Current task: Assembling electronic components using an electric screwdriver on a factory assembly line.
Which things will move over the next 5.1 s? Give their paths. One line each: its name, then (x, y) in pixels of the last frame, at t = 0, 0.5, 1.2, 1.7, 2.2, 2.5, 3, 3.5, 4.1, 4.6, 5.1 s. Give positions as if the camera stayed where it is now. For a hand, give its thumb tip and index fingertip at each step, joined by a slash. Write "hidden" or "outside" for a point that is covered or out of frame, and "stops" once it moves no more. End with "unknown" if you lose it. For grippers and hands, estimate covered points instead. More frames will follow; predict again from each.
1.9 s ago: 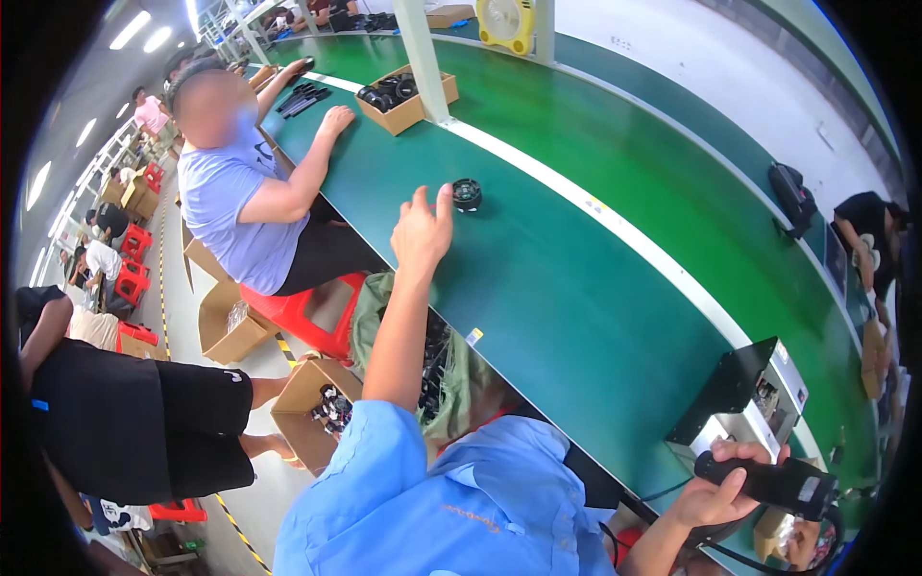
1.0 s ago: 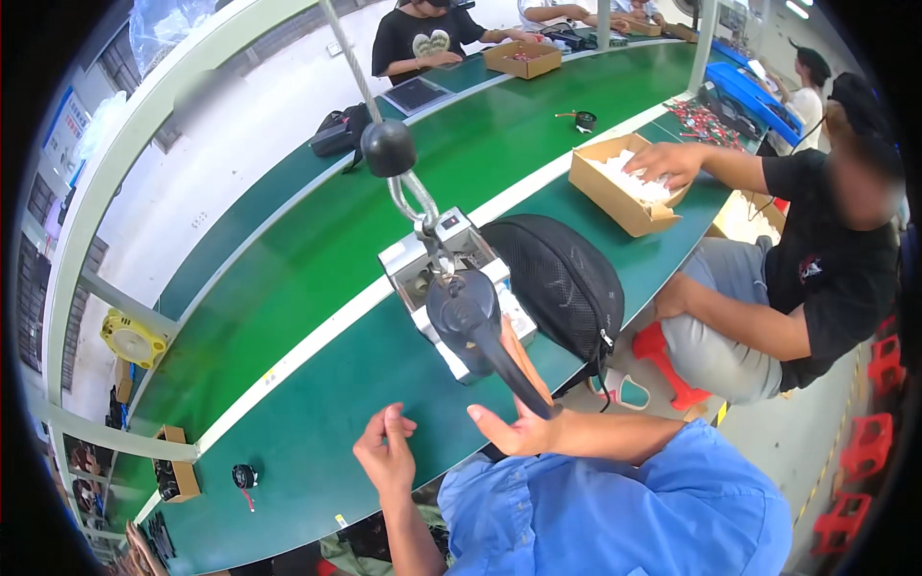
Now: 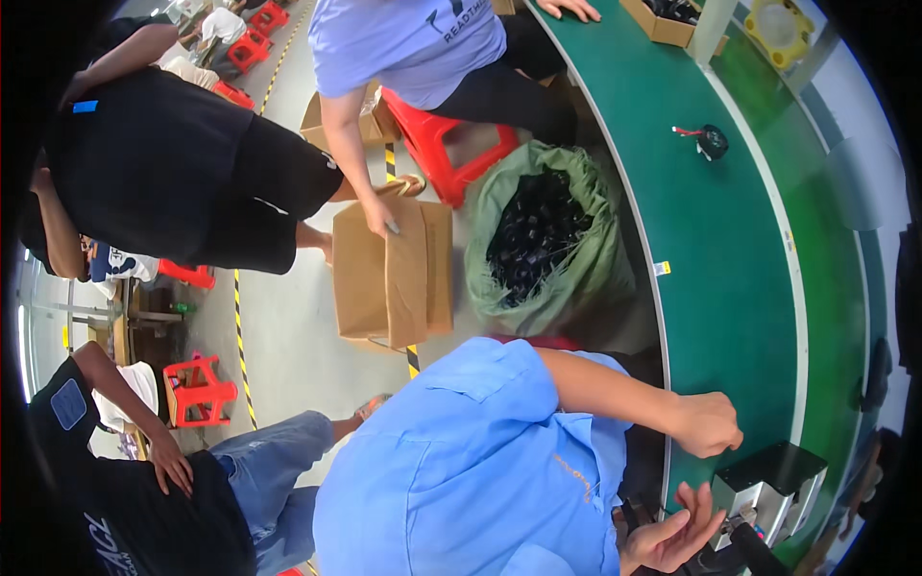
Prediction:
round black housing with circuit board and red wires: outside outside outside outside outside outside outside hidden hidden hidden (675, 569)
left hand: (720, 446)/(726, 446) (719, 446)/(726, 449) (718, 443)/(729, 445) (715, 444)/(728, 446) (724, 449)/(735, 450) (723, 432)/(734, 437) (717, 431)/(722, 435) (712, 427)/(722, 430) (720, 445)/(728, 447) (724, 447)/(731, 447) (733, 442)/(729, 449)
right hand: (687, 512)/(728, 510) (687, 518)/(720, 508) (673, 535)/(704, 521) outside outside outside outside/(775, 569) (784, 540)/(788, 551) (780, 554)/(782, 557) outside outside/(695, 574)

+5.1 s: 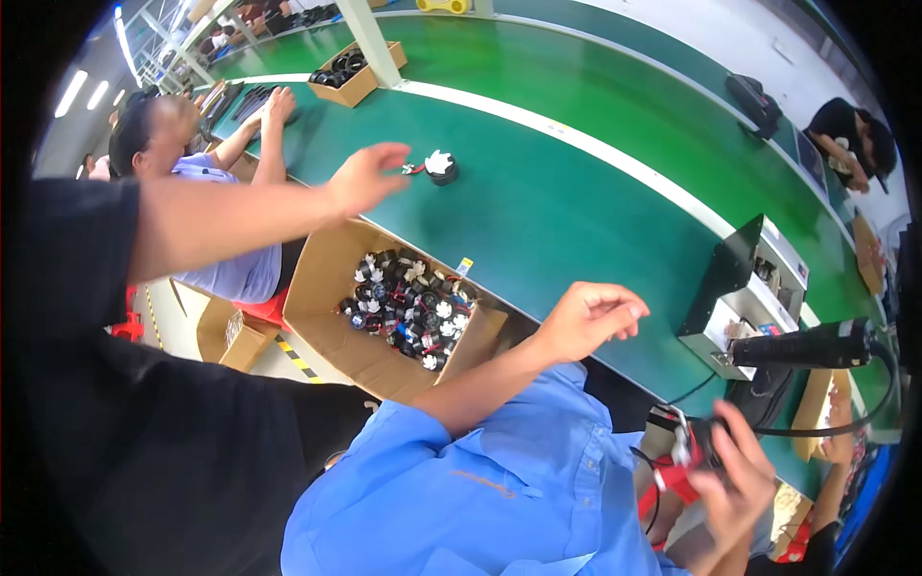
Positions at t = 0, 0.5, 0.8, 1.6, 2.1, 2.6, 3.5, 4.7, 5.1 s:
black electric screwdriver: (804, 347) (804, 347) (804, 347) (804, 347) (804, 347) (804, 347) (816, 365) (815, 401) (820, 402)
round black housing with circuit board and red wires: (706, 444) (645, 316) (659, 297) (645, 295) (637, 306) (641, 293) (642, 298) (646, 298) (638, 297)
left hand: (645, 309)/(653, 315) (628, 277)/(648, 299) (598, 276)/(625, 286) (654, 291)/(662, 284) (653, 313)/(656, 283) (637, 296)/(647, 275) (635, 298)/(639, 278) (633, 291)/(645, 293) (626, 295)/(635, 289)
right hand: (696, 481)/(723, 432) (635, 340)/(650, 307) (649, 321)/(668, 289) (636, 320)/(658, 292) (639, 323)/(666, 291) (618, 315)/(661, 284) (811, 398)/(823, 346) (818, 461)/(846, 372) (821, 469)/(848, 370)

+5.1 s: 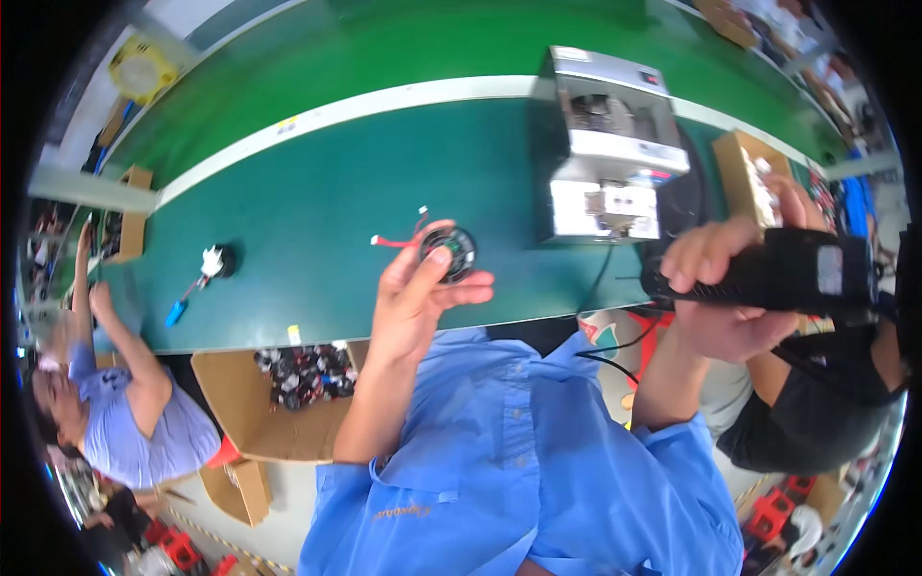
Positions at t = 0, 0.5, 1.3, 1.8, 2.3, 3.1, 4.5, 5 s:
black electric screwdriver: (771, 271) (784, 171) (722, 296) (726, 301) (719, 299) (692, 272) (755, 282) (793, 182)
round black housing with circuit board and red wires: (448, 253) (500, 273) (523, 278) (527, 279) (529, 281) (538, 270) (444, 258) (498, 289)
left hand: (443, 251)/(455, 229) (496, 268)/(503, 246) (524, 276)/(526, 251) (528, 275)/(531, 252) (529, 277)/(532, 254) (532, 266)/(541, 246) (452, 251)/(458, 236) (502, 279)/(507, 264)
right hand: (808, 344)/(789, 183) (815, 223)/(740, 89) (747, 381)/(723, 175) (754, 411)/(653, 242) (752, 404)/(666, 213) (748, 347)/(687, 176) (797, 355)/(766, 184) (806, 243)/(745, 99)

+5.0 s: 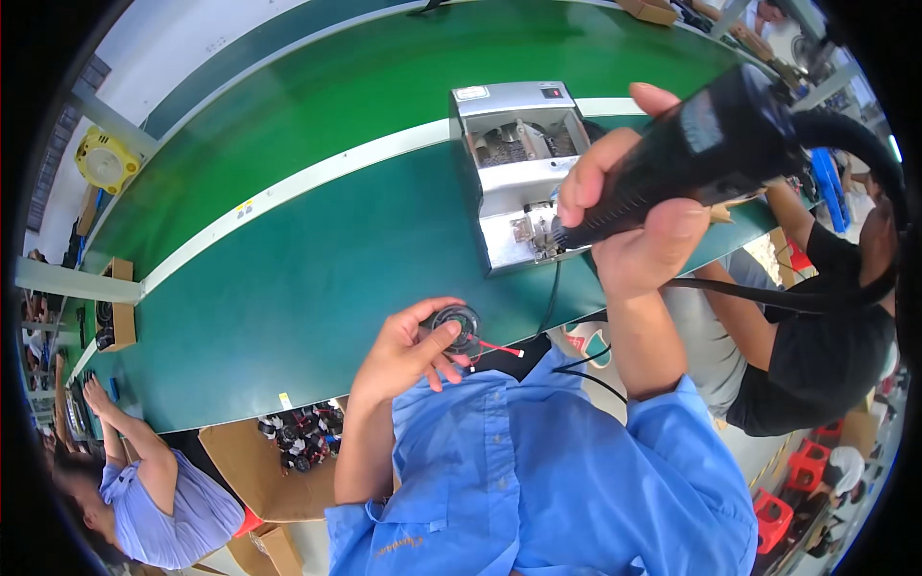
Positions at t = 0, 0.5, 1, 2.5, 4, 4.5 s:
black electric screwdriver: (680, 158) (664, 241) (588, 309) (554, 296) (656, 209) (644, 204)
round black housing with circuit board and red wires: (455, 330) (477, 326) (480, 323) (479, 317) (402, 337) (342, 280)
left hand: (455, 320)/(461, 304) (478, 322)/(485, 301) (481, 319)/(487, 295) (482, 313)/(491, 296) (452, 312)/(420, 275) (393, 251)/(352, 236)
right hand: (702, 218)/(628, 87) (742, 284)/(645, 134) (690, 389)/(603, 182) (667, 375)/(578, 169) (663, 194)/(670, 119) (611, 231)/(672, 164)

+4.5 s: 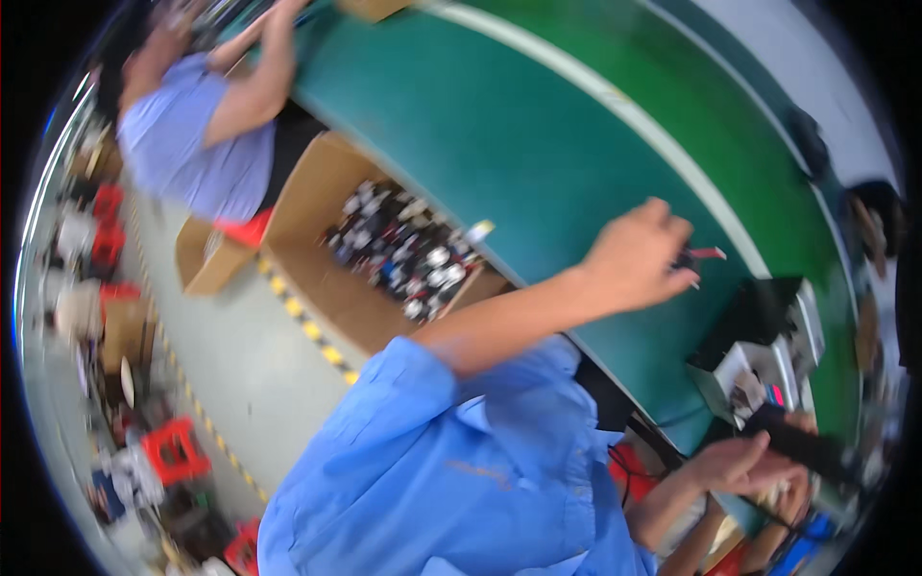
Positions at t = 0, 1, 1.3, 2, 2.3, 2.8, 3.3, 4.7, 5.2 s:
round black housing with circuit board and red wires: (674, 256) (608, 157) (531, 81) (523, 71) stops
left hand: (686, 277)/(682, 234) (616, 173)/(607, 135) (548, 92)/(519, 65) (628, 148)/(612, 85) (663, 271)/(685, 259) (616, 285)/(624, 289) (626, 298)/(625, 295) stops
right hand: (771, 434)/(813, 444) (594, 347)/(604, 322) (612, 349)/(617, 335) (612, 350)/(614, 335) (616, 351)/(620, 334) (607, 357)/(612, 339) stops

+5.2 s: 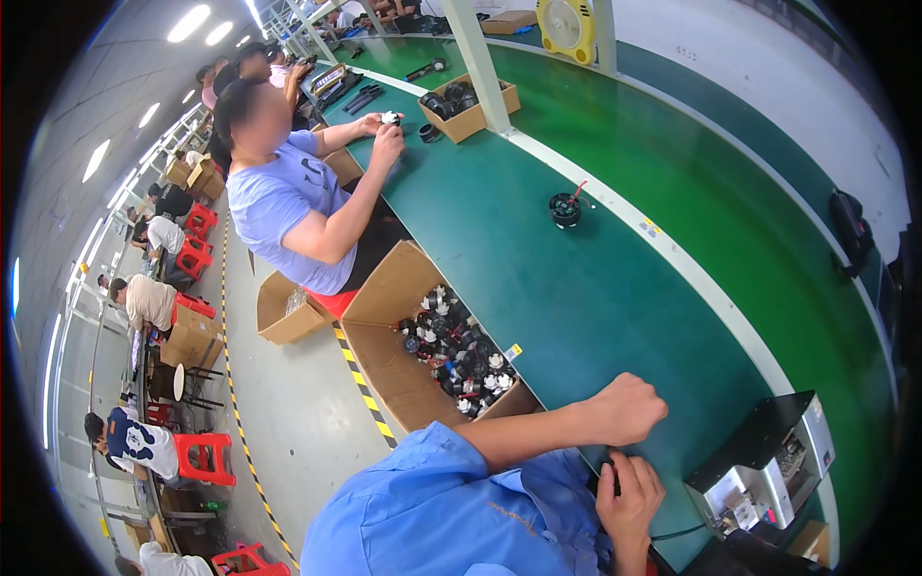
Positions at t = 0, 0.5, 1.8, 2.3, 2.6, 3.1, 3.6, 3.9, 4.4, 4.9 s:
left hand: (642, 421)/(640, 419) (641, 419)/(640, 418) (641, 421)/(640, 419) (641, 423)/(639, 420) (640, 425)/(638, 422) (619, 405)/(620, 410) (617, 392)/(617, 397) (641, 372)/(639, 380) (699, 352)/(699, 367) (685, 366)/(683, 378)

